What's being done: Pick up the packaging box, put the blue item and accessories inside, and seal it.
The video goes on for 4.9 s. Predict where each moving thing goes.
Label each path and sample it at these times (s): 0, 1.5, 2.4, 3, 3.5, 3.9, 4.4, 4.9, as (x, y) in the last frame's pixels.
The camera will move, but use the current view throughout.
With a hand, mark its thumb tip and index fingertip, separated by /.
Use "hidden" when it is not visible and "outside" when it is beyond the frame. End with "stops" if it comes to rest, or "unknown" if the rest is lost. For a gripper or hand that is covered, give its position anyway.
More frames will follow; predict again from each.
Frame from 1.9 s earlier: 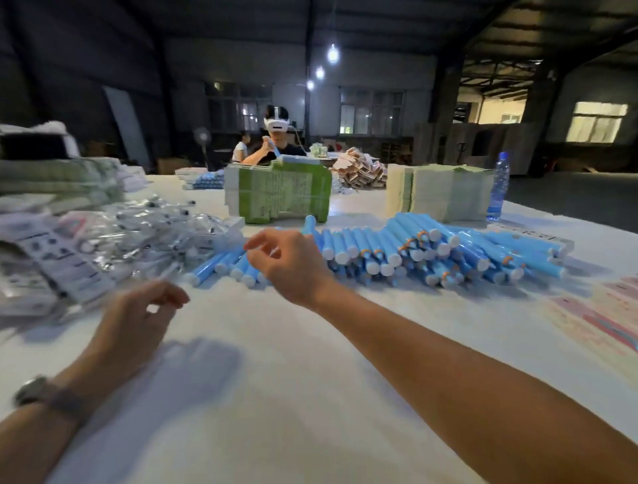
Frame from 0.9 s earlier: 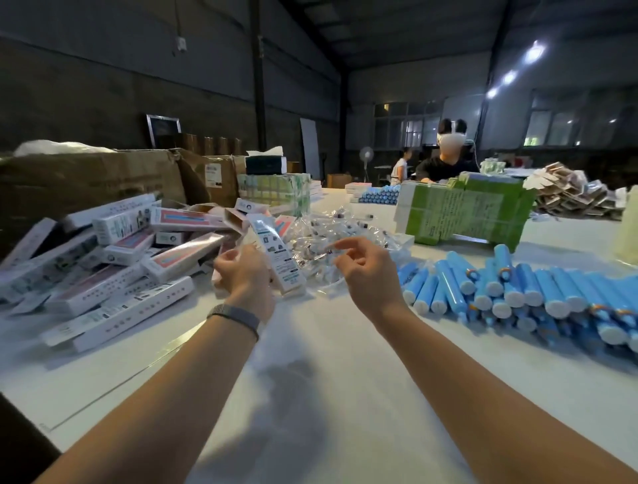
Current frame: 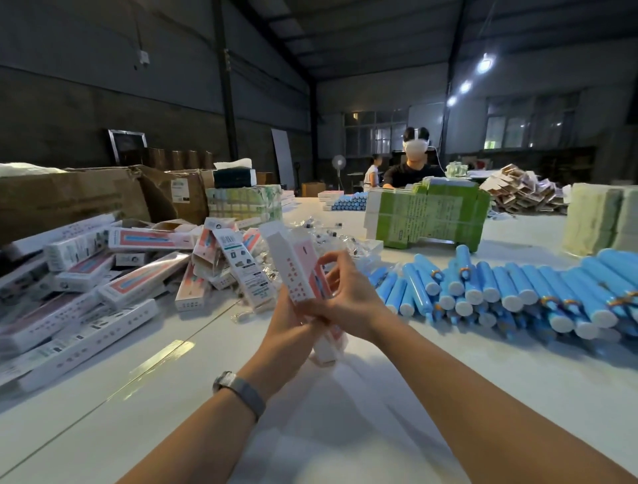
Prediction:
white and pink toothbrush box: (304, 291) (311, 289) (319, 293) (266, 277) (279, 276) (337, 301) (332, 296) (329, 296)
blue toothbrush handle: hidden (390, 216) (334, 222) hidden hidden hidden hidden hidden
brush head in clear wrapper: hidden hidden hidden hidden (304, 292) (377, 208) (345, 237) hidden
left hand: (331, 323)/(323, 276) (323, 296)/(316, 272) (330, 299)/(319, 277) (283, 278)/(262, 269) (293, 285)/(273, 275) (356, 313)/(343, 290) (348, 309)/(335, 283) (347, 307)/(336, 282)
right hand: (293, 303)/(317, 260) (382, 205)/(381, 214) (321, 231)/(338, 175) (339, 266)/(332, 258) (306, 292)/(303, 289) (371, 206)/(394, 173) (340, 238)/(345, 221) (348, 248)/(344, 229)

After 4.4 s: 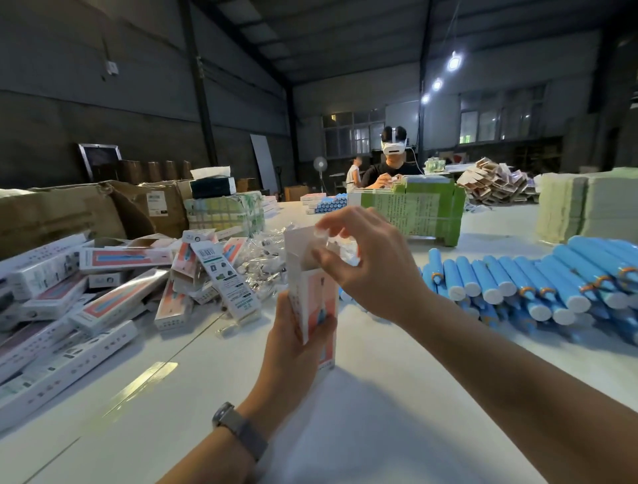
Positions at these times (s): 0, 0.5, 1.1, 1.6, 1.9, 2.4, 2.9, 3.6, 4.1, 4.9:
white and pink toothbrush box: (314, 304) (310, 304) (305, 317) (307, 322) (307, 324) (311, 326) (310, 327) (313, 327) (310, 328) hidden
left hand: (331, 316)/(316, 291) (329, 313)/(316, 290) (301, 291)/(279, 249) (294, 289)/(295, 263) (292, 287)/(277, 264) (297, 288)/(297, 260) (297, 289)/(292, 259) (303, 292)/(292, 257) (295, 289)/(296, 267) unknown
right hand: (316, 246)/(320, 228) (325, 255)/(319, 236) (312, 265)/(304, 254) (308, 268)/(317, 237) (312, 266)/(301, 259) (305, 267)/(302, 259) (310, 265)/(302, 265) (315, 255)/(310, 261) (310, 275)/(307, 269) unknown

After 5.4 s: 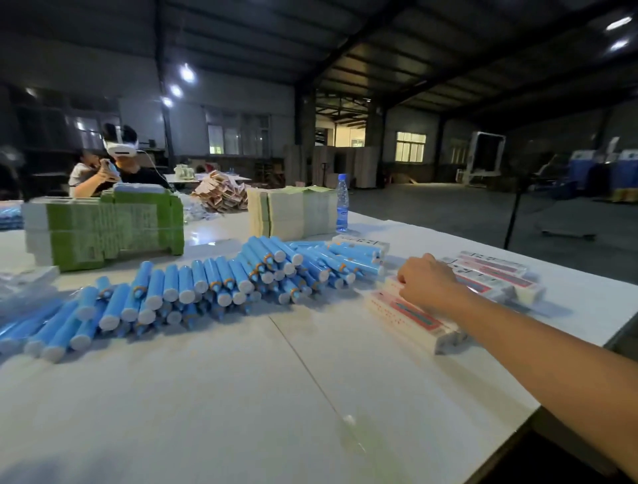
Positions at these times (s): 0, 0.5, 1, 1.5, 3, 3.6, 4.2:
blue toothbrush handle: hidden hidden hidden hidden (94, 304) (20, 254) outside

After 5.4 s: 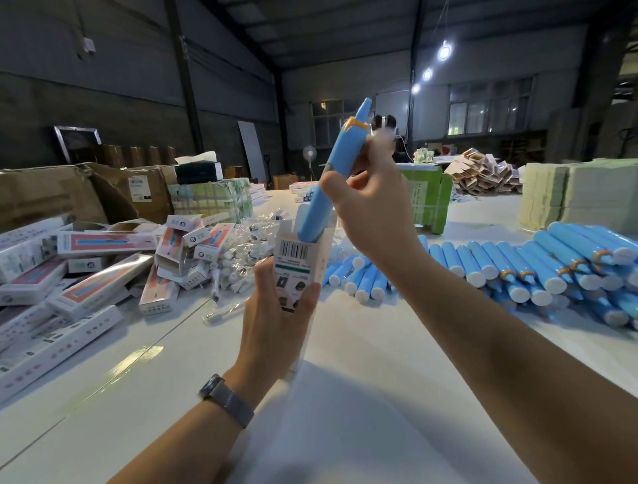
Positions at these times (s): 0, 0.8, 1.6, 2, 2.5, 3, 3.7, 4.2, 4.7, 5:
white and pink toothbrush box: (295, 284) (290, 278) (205, 261) (245, 271) (350, 291) (356, 304) (362, 301) (361, 315) stops
blue toothbrush handle: (335, 175) (312, 216) hidden hidden hidden hidden hidden hidden hidden hidden
brush head in clear wrapper: (224, 313) (224, 313) (248, 304) (267, 253) (443, 190) (402, 214) hidden hidden hidden hidden
left hand: (314, 283)/(287, 270) (305, 285)/(284, 271) (223, 264)/(196, 267) (261, 267)/(233, 264) (378, 299)/(360, 276) (392, 321)/(368, 300) (392, 312)/(377, 287) (356, 288)/(335, 239) (354, 288)/(350, 255) (354, 287)/(352, 254)
right hand: (325, 171)/(340, 153) (297, 226)/(315, 177) (242, 312)/(226, 302) (266, 264)/(260, 243) (428, 199)/(452, 151) (383, 224)/(416, 176) (378, 262)/(372, 266) (366, 272)/(379, 238) (367, 272)/(369, 240) (369, 275)/(369, 256)

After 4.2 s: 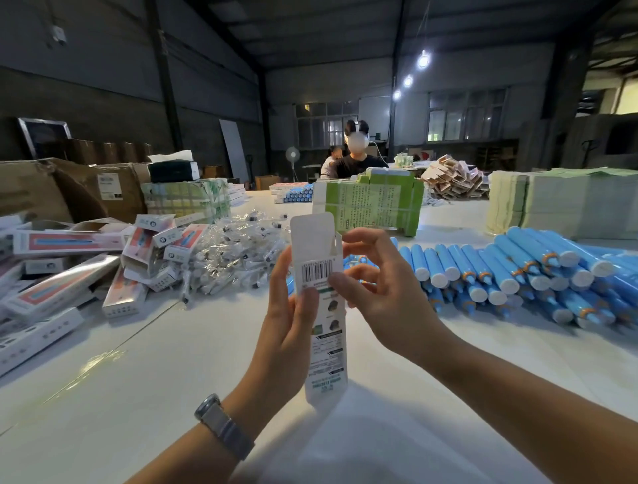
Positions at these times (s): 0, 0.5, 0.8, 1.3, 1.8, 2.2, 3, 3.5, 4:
white and pink toothbrush box: (321, 314) (323, 318) (323, 317) (323, 319) (326, 326) (327, 329) (324, 333) (321, 336) (317, 339)
left hand: (317, 288)/(299, 240) (315, 289)/(311, 256) (315, 287)/(313, 255) (312, 283)/(301, 245) (313, 286)/(309, 255) (321, 285)/(311, 259) (308, 276)/(311, 268) (316, 287)/(310, 253) (313, 281)/(311, 264)
right hand: (327, 272)/(339, 240) (328, 273)/(329, 241) (330, 275)/(330, 257) (330, 280)/(344, 223) (328, 276)/(322, 258) (329, 264)/(323, 262) (325, 267)/(322, 265) (331, 259)/(325, 259) (329, 270)/(324, 263)

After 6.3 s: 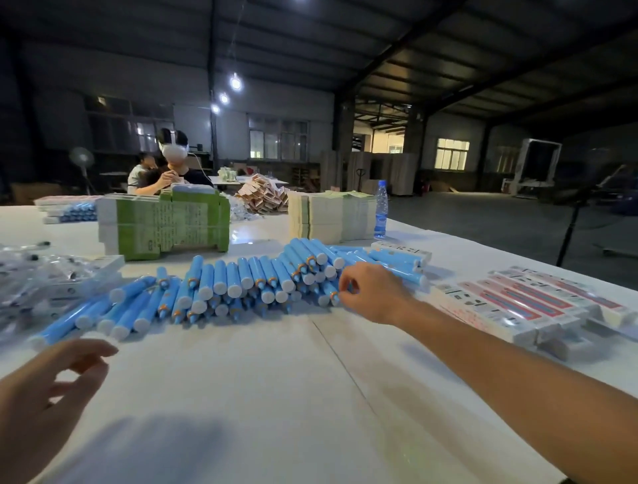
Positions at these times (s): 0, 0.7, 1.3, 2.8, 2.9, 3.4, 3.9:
white and pink toothbrush box: outside outside outside (44, 335) (39, 337) (18, 339) (17, 340)
blue toothbrush handle: hidden hidden hidden (187, 277) (185, 277) (204, 297) (128, 238)
left hand: (108, 378)/(108, 369) outside outside (67, 384)/(87, 334) (66, 383)/(83, 338) (33, 337)/(80, 324) (20, 335)/(84, 325)
right hand: (343, 291)/(343, 293) outside outside (177, 302)/(177, 293) (180, 299)/(179, 291) (194, 295)/(202, 277) (111, 219)/(139, 174)

